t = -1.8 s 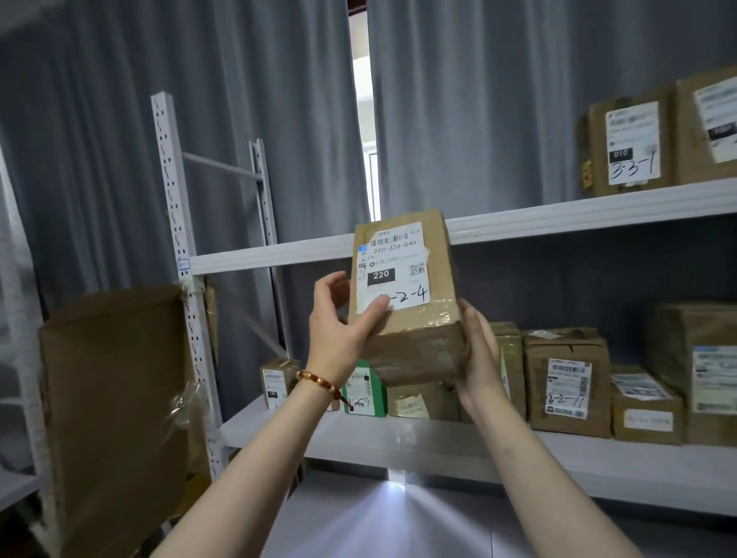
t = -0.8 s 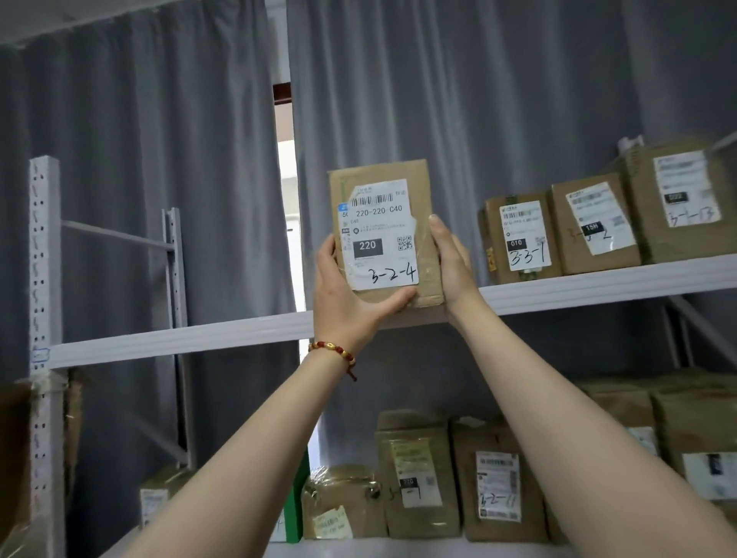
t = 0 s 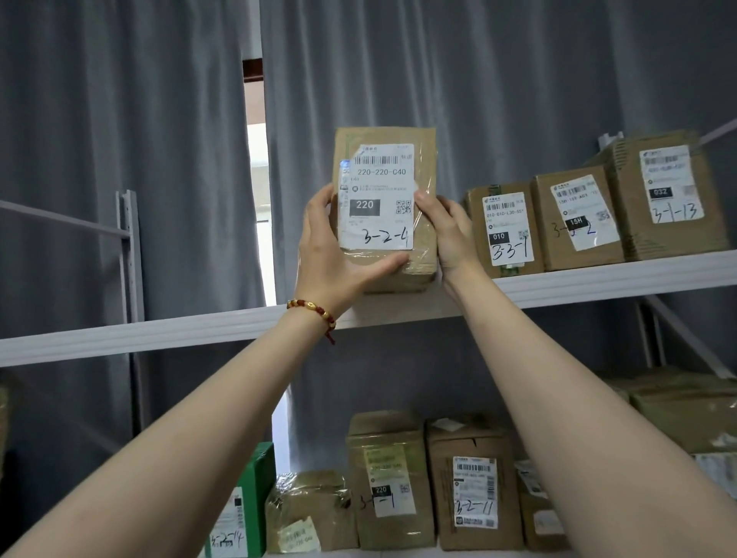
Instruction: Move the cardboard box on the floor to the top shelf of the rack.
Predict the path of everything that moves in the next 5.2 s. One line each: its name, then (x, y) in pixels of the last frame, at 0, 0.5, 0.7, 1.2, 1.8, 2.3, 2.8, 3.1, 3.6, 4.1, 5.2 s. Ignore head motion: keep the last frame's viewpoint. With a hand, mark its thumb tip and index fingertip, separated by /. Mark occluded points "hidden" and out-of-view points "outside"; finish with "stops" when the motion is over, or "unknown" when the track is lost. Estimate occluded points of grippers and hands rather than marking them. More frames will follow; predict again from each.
taped cardboard box marked 3-2-4: (386, 208) (413, 227) (405, 230) (420, 235) (435, 236) (435, 236) (435, 236) (432, 258) (432, 258) hidden hidden
left hand: (403, 254)/(339, 192) (421, 296)/(370, 217) (408, 280)/(369, 221) (411, 278)/(390, 228) (416, 277)/(408, 240) (418, 268)/(412, 240) (407, 279)/(389, 260) (368, 329)/(354, 300) (242, 513)/(236, 477) outside outside
right hand: (405, 190)/(419, 199) (423, 252)/(444, 245) (424, 250)/(443, 243) (449, 264)/(462, 268) (462, 264)/(468, 261) (463, 268)/(467, 264) (446, 271)/(451, 264) (405, 319)/(408, 302) (242, 543)/(237, 531) outside outside

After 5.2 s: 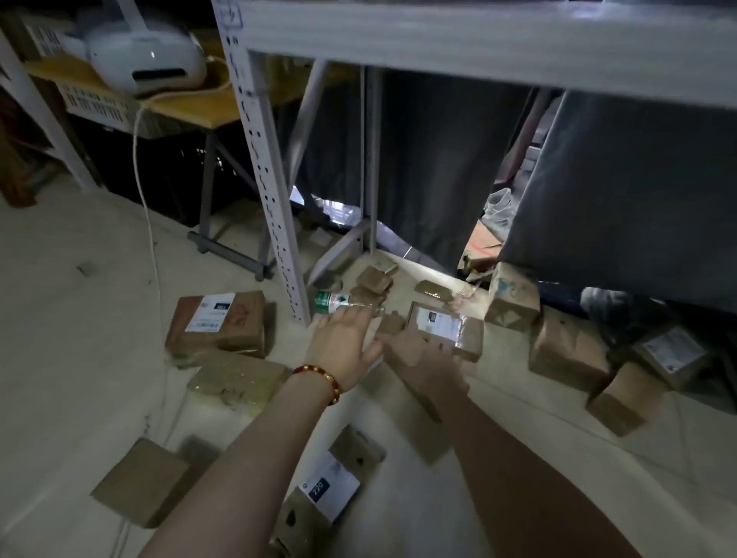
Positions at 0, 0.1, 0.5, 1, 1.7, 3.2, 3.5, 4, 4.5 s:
narrow cardboard box marked 3-1-7: (405, 351) (405, 351) (418, 368) (393, 380) (335, 329) (209, 165) outside hidden hidden
left hand: (382, 334)/(376, 309) (380, 345)/(374, 320) (346, 353)/(336, 335) (355, 359)/(343, 342) (331, 335)/(323, 345) (164, 77)/(146, 124) outside unknown
right hand: (393, 360)/(422, 342) (396, 378)/(427, 355) (420, 409)/(447, 380) (383, 401)/(421, 393) (376, 355)/(330, 368) (194, 110)/(203, 152) outside unknown

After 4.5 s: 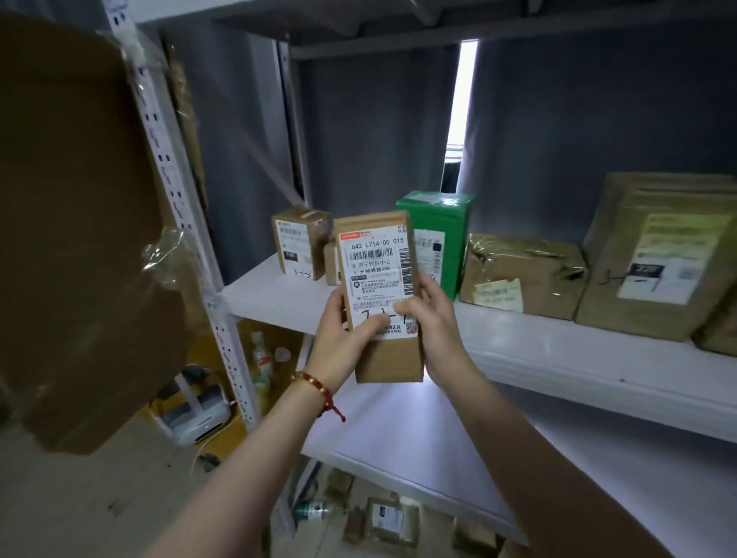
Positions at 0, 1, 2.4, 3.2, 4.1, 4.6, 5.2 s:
narrow cardboard box marked 3-1-7: (379, 296) (507, 256) hidden outside outside hidden hidden
left hand: (388, 317)/(365, 287) (536, 320)/(466, 272) outside outside outside (733, 133)/(725, 65) (493, 395)/(484, 352)
right hand: (395, 310)/(392, 277) (487, 303)/(509, 266) outside outside outside (717, 102)/(701, 99) (475, 368)/(470, 372)

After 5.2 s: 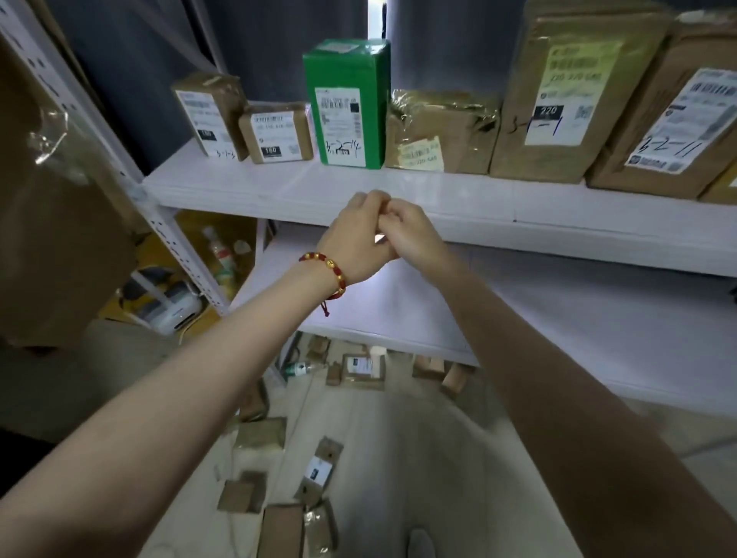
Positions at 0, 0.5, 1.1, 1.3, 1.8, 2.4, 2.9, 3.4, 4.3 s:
left hand: (394, 244)/(389, 209) (301, 333)/(289, 310) (309, 385)/(298, 375) (318, 390)/(307, 380) (342, 394)/(335, 389) (338, 388)/(332, 379) (333, 392)/(327, 383) (344, 390)/(339, 385) (345, 394)/(340, 383)
right hand: (379, 224)/(371, 226) (313, 335)/(317, 344) (317, 383)/(323, 387) (332, 385)/(336, 387) (366, 389)/(370, 388) (362, 386)/(364, 381) (374, 389)/(377, 375) (370, 390)/(377, 381) (367, 397)/(380, 375)

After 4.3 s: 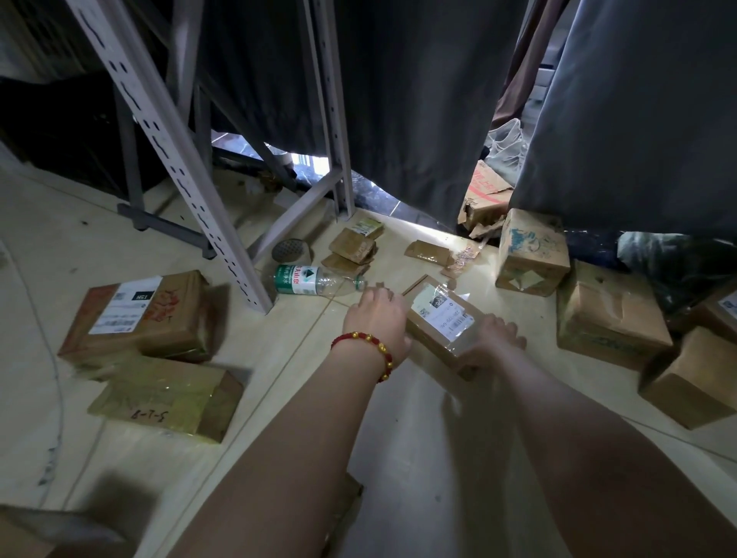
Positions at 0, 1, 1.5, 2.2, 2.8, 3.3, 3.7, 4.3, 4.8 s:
flat cardboard box with pale 220 label: (446, 322) (330, 317) (81, 180) hidden hidden hidden hidden hidden hidden
left hand: (406, 329)/(395, 301) (320, 348)/(288, 337) (36, 208)/outside unknown
right hand: (449, 363)/(487, 321) (305, 388)/(358, 340) outside/(108, 146) unknown

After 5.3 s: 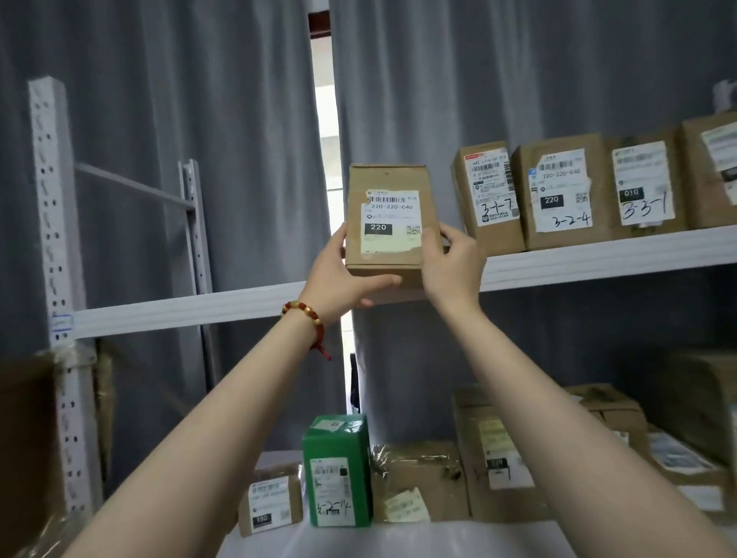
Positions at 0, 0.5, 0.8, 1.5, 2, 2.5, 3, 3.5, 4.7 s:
flat cardboard box with pale 220 label: (390, 223) (423, 248) (427, 249) (436, 249) (431, 232) (428, 209) (435, 209) (436, 208) hidden
left hand: (402, 281)/(371, 226) (430, 246)/(399, 260) (429, 252)/(399, 255) (420, 232)/(406, 251) (403, 237)/(395, 246) (408, 247)/(400, 251) (415, 251)/(406, 253) (417, 251)/(403, 257) outside
right hand: (430, 231)/(415, 246) (438, 236)/(464, 256) (448, 241)/(461, 232) (452, 241)/(463, 236) (454, 241)/(464, 227) (459, 239)/(464, 247) (459, 238)/(463, 257) (462, 249)/(466, 266) outside

